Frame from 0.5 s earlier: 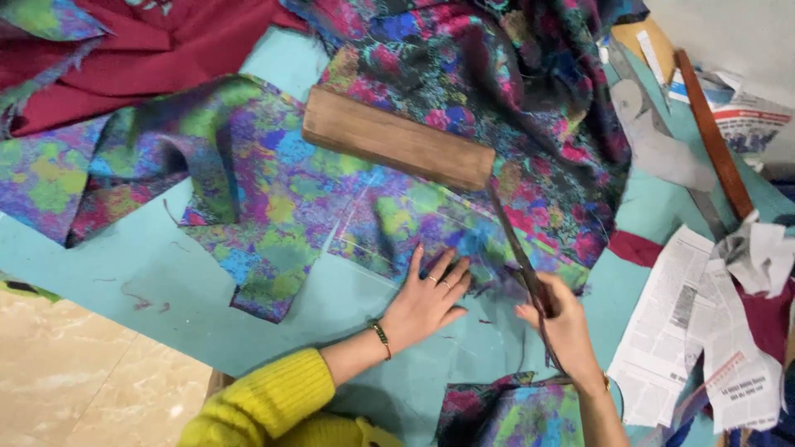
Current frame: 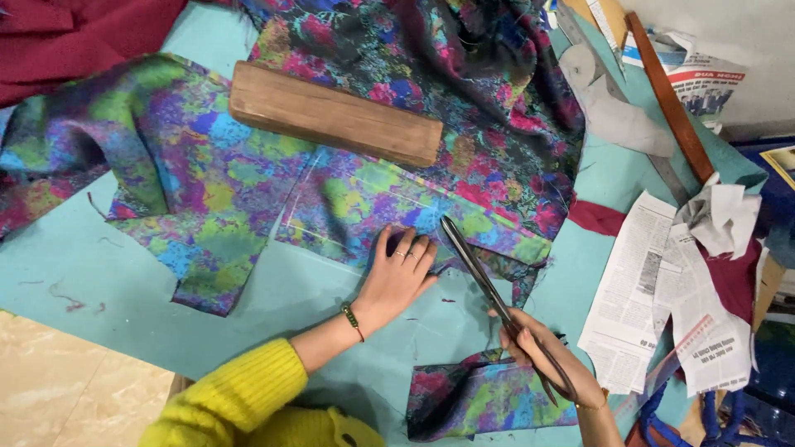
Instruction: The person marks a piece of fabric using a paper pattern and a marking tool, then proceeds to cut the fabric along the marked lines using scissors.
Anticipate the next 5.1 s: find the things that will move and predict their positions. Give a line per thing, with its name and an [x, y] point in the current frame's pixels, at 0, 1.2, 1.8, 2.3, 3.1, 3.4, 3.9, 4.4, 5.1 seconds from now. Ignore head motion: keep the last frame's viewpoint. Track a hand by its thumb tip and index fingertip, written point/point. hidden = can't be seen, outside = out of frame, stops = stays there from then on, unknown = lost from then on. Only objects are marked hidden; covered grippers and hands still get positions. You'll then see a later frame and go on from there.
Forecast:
large dark tailor's scissors: [499, 307] [518, 237] [496, 269] [439, 300] [431, 301] [432, 299] [441, 301] [502, 262] [514, 229]
left hand: [438, 278]/[432, 244] [430, 255]/[434, 238] [436, 259]/[436, 235] [430, 257]/[431, 240] [415, 259]/[429, 245] stops
right hand: [515, 326]/[481, 313] [546, 249]/[510, 241] [531, 285]/[490, 292] [448, 313]/[417, 317] [431, 315]/[407, 324] [433, 311]/[408, 324] [449, 313]/[420, 326] [518, 283]/[488, 279] [520, 246]/[499, 239]

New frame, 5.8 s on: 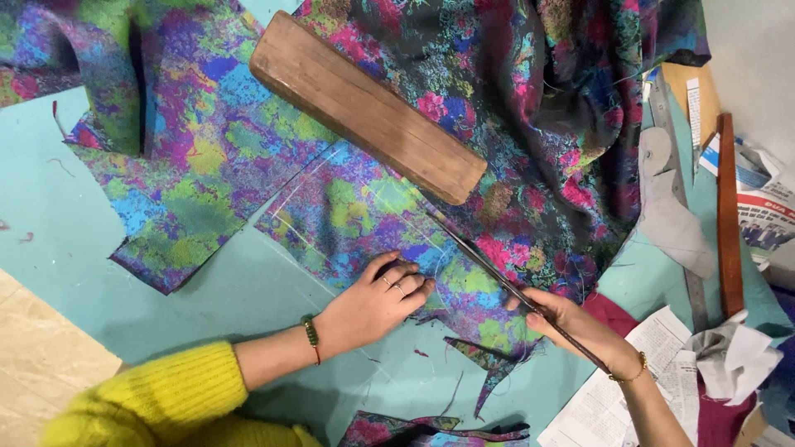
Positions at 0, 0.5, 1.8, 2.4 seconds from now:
large dark tailor's scissors: [519, 296] [506, 285] [487, 272] [488, 270]
left hand: [409, 297]/[427, 286] [409, 301]/[428, 286] [410, 299]/[427, 287] [395, 219]/[421, 208]
right hand: [521, 315]/[502, 312] [503, 308]/[485, 293] [487, 287]/[478, 300] [486, 286]/[486, 302]

